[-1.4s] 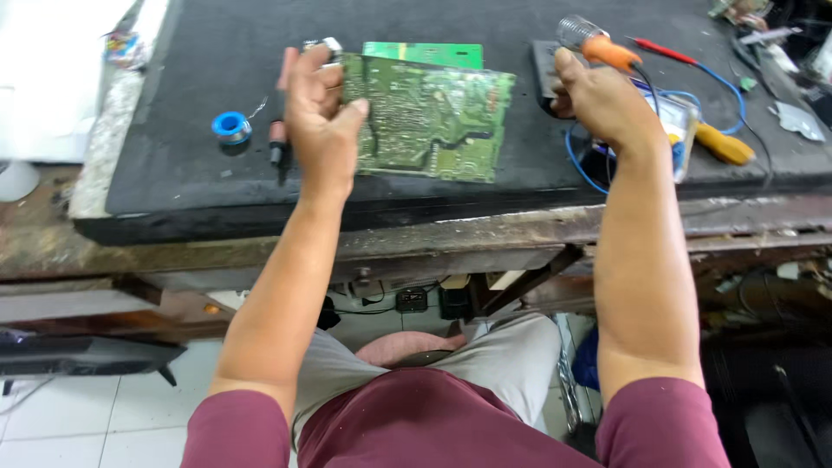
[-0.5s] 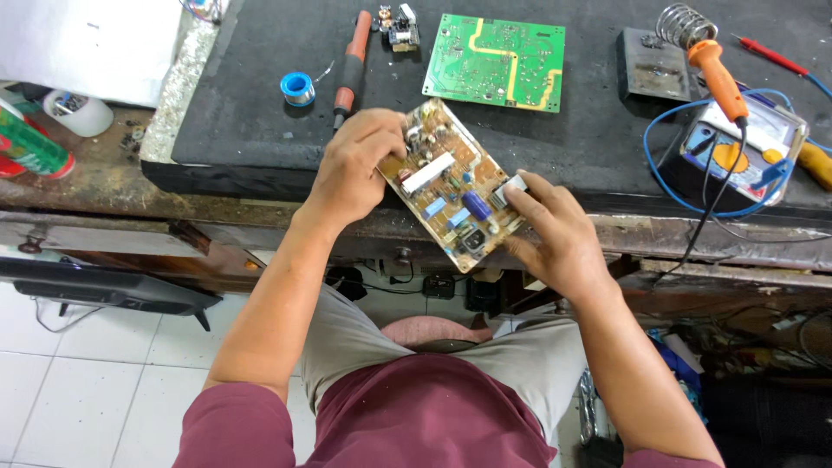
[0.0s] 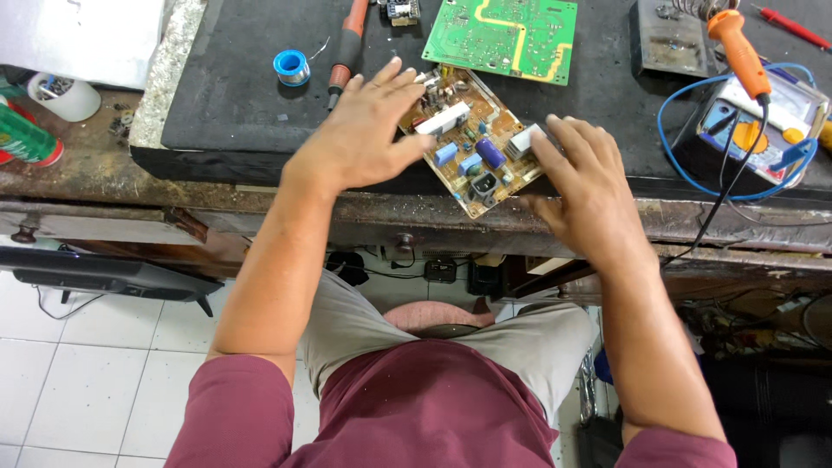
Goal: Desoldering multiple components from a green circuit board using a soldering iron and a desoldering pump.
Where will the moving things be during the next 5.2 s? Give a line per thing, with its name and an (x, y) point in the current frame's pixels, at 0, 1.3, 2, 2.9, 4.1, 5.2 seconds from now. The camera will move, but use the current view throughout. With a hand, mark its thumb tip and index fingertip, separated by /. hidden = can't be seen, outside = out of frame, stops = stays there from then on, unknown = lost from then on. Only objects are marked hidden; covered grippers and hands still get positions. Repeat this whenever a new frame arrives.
blue-handled screwdriver: hidden (495, 258) (515, 264) (611, 242) (599, 209) (581, 200)
wooden tool drawer: (406, 237) (408, 263) stops
right hand: (525, 204)/(534, 137) (451, 309)/(435, 295) (528, 278)/(534, 262) (621, 271)/(631, 241) (630, 225)/(628, 204) (601, 216)/(600, 199)

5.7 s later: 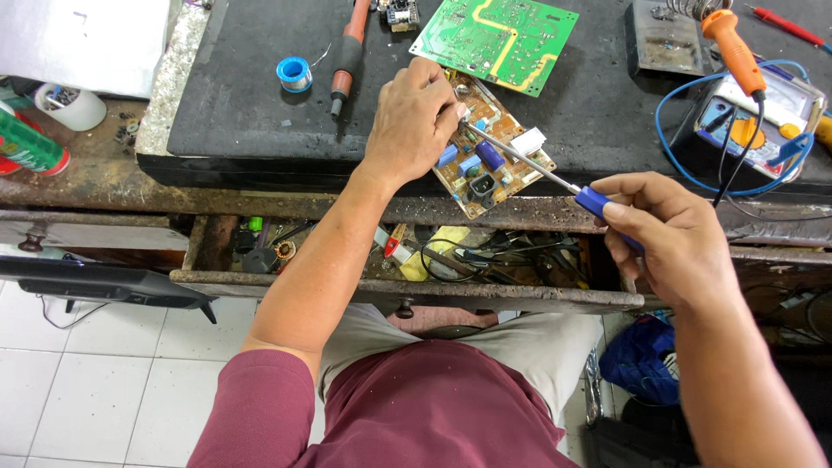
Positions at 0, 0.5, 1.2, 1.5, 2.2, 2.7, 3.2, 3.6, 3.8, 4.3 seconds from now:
brown circuit board with green underside: (481, 146) (485, 139) (495, 151) stops
blue-handled screwdriver: (582, 195) (560, 181) (606, 197) (609, 195) (608, 195) (606, 199) stops
left hand: (463, 105)/(457, 104) (453, 97)/(438, 110) (470, 123)/(464, 120) (474, 129)/(484, 124) (475, 119)/(488, 121) (470, 123)/(484, 128) (469, 125)/(483, 128) (466, 128)/(477, 141) (474, 122)/(484, 132) (468, 143)/(487, 124)
right hand: (604, 207)/(592, 192) (588, 200)/(566, 180) (655, 235)/(668, 219) (661, 224)/(678, 212) (679, 225)/(677, 195) (673, 228)/(678, 199) (664, 232)/(677, 208) (675, 231)/(669, 206) (678, 235)/(677, 198) (661, 238)/(679, 203)

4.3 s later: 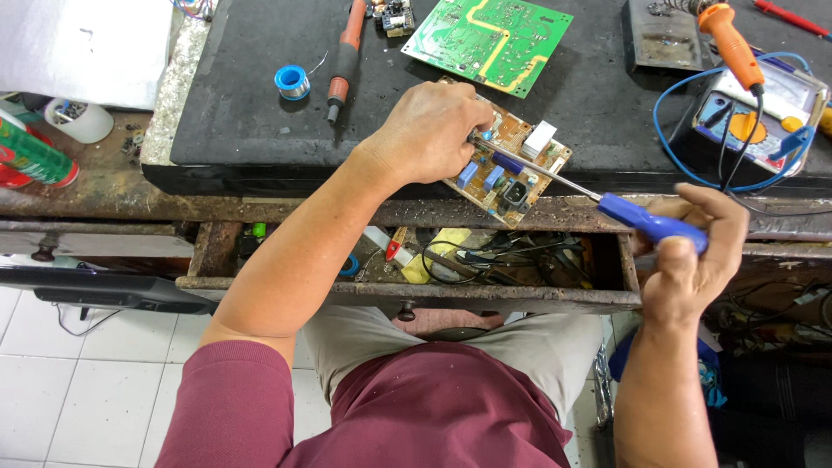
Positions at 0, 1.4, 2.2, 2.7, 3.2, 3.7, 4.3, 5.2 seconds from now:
blue-handled screwdriver: (603, 202) (602, 205) (603, 198) (603, 198) (600, 201) (601, 200) (652, 202) (594, 86)
left hand: (466, 146)/(484, 126) (472, 134)/(480, 132) (467, 131)/(471, 139) (468, 126)/(472, 138) (459, 130)/(470, 136) (454, 137)/(468, 142) (459, 135)/(470, 141) (412, 79)/(420, 74)
right hand: (660, 237)/(678, 201) (678, 235)/(665, 211) (684, 224)/(681, 198) (665, 241)/(685, 206) (660, 230)/(681, 209) (668, 233)/(686, 211) (705, 226)/(712, 220) (576, 133)/(591, 100)

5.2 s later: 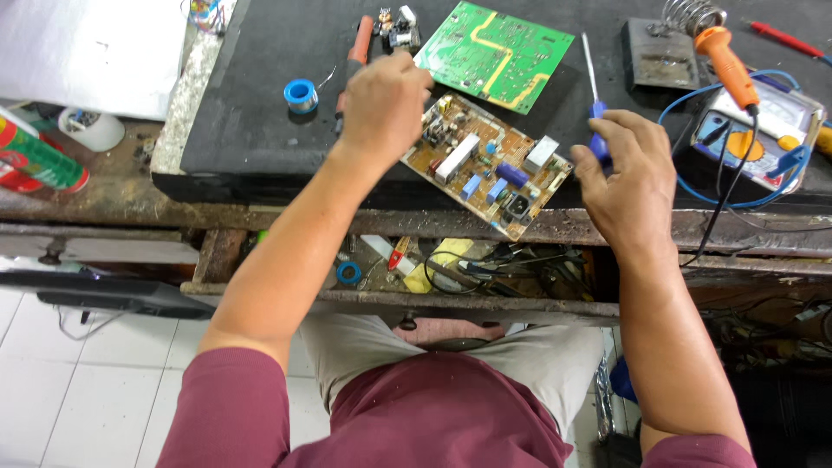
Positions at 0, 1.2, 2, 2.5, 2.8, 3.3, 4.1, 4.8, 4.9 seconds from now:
brown circuit board with green underside: (484, 165) (492, 166) (549, 127) (451, 91) (448, 72) (463, 76) (456, 75) stops
orange soldering iron: (724, 62) (724, 62) (724, 62) (724, 62) (736, 60) (665, 122) (564, 176) (540, 194) (532, 198)
left hand: (420, 94)/(427, 89) (487, 141)/(490, 142) (500, 115)/(500, 105) (449, 107)/(461, 94) (447, 92)/(450, 88) (456, 80)/(478, 72) (450, 86)/(469, 73) (452, 90)/(465, 78) (453, 93)/(465, 81)
right hand: (578, 149)/(594, 119) (534, 162)/(542, 137) (712, 105)/(709, 85) (764, 54)/(719, 46) (739, 47)/(738, 50) (658, 113)/(672, 103) (563, 182)/(574, 168) (536, 207)/(552, 184) (533, 212)/(545, 189)

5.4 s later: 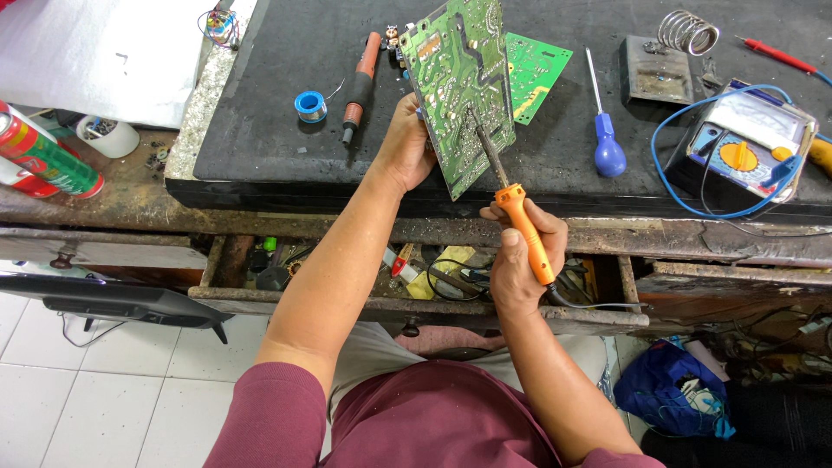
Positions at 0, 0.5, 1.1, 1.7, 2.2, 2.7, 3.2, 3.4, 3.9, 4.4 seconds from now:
orange soldering iron: (517, 214) (510, 217) (526, 213) (538, 208) (516, 218) (522, 216) (538, 209) (538, 207) (541, 209) (629, 178)
left hand: (459, 91)/(449, 110) (461, 98)/(456, 110) (462, 114)/(460, 115) (463, 113)/(465, 111) (460, 114)/(455, 120) (463, 112)/(467, 110) (463, 108)/(470, 105) (462, 109)/(470, 103) (457, 109)/(471, 92) (461, 105)/(467, 103)
right hand: (515, 231)/(530, 206) (490, 235)/(521, 210) (514, 234)/(541, 207) (535, 227)/(552, 202) (495, 233)/(526, 209) (500, 229)/(524, 205) (516, 225)/(540, 200) (518, 225)/(542, 200) (521, 227)/(547, 199) (590, 219)/(631, 172)

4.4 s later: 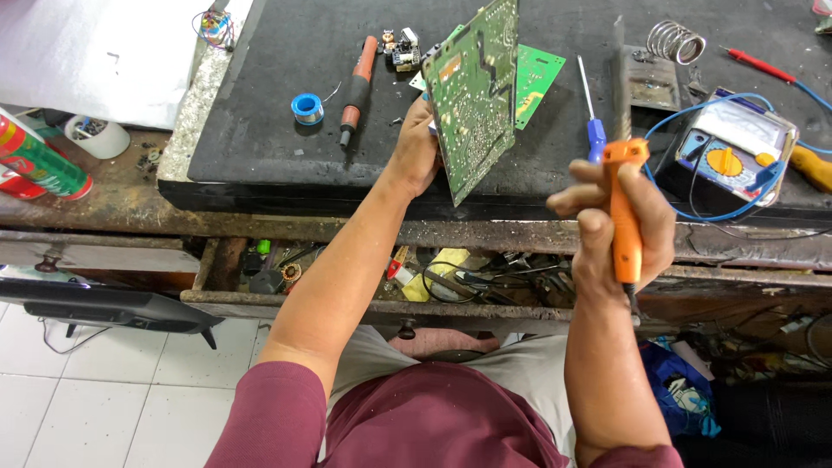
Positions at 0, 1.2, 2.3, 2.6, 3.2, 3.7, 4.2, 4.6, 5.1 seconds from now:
brown circuit board with green underside: (473, 99) (506, 182) (508, 178) (506, 177) (505, 182) (511, 177) stops
orange soldering iron: (625, 182) (599, 230) stops
left hand: (459, 111)/(465, 108) (416, 111)/(414, 108) (420, 124)/(426, 104) (419, 122)/(424, 105) (383, 52)/(395, 16) (399, 121)/(400, 125) (427, 101)/(425, 73) (460, 185)/(458, 163) (463, 213)/(474, 176)
right hand: (588, 222)/(627, 176) (557, 239)/(590, 227) (558, 241)/(589, 226) (558, 242)/(589, 227) (556, 244)/(589, 227) (561, 242)/(593, 226) (561, 240)/(591, 226) stops

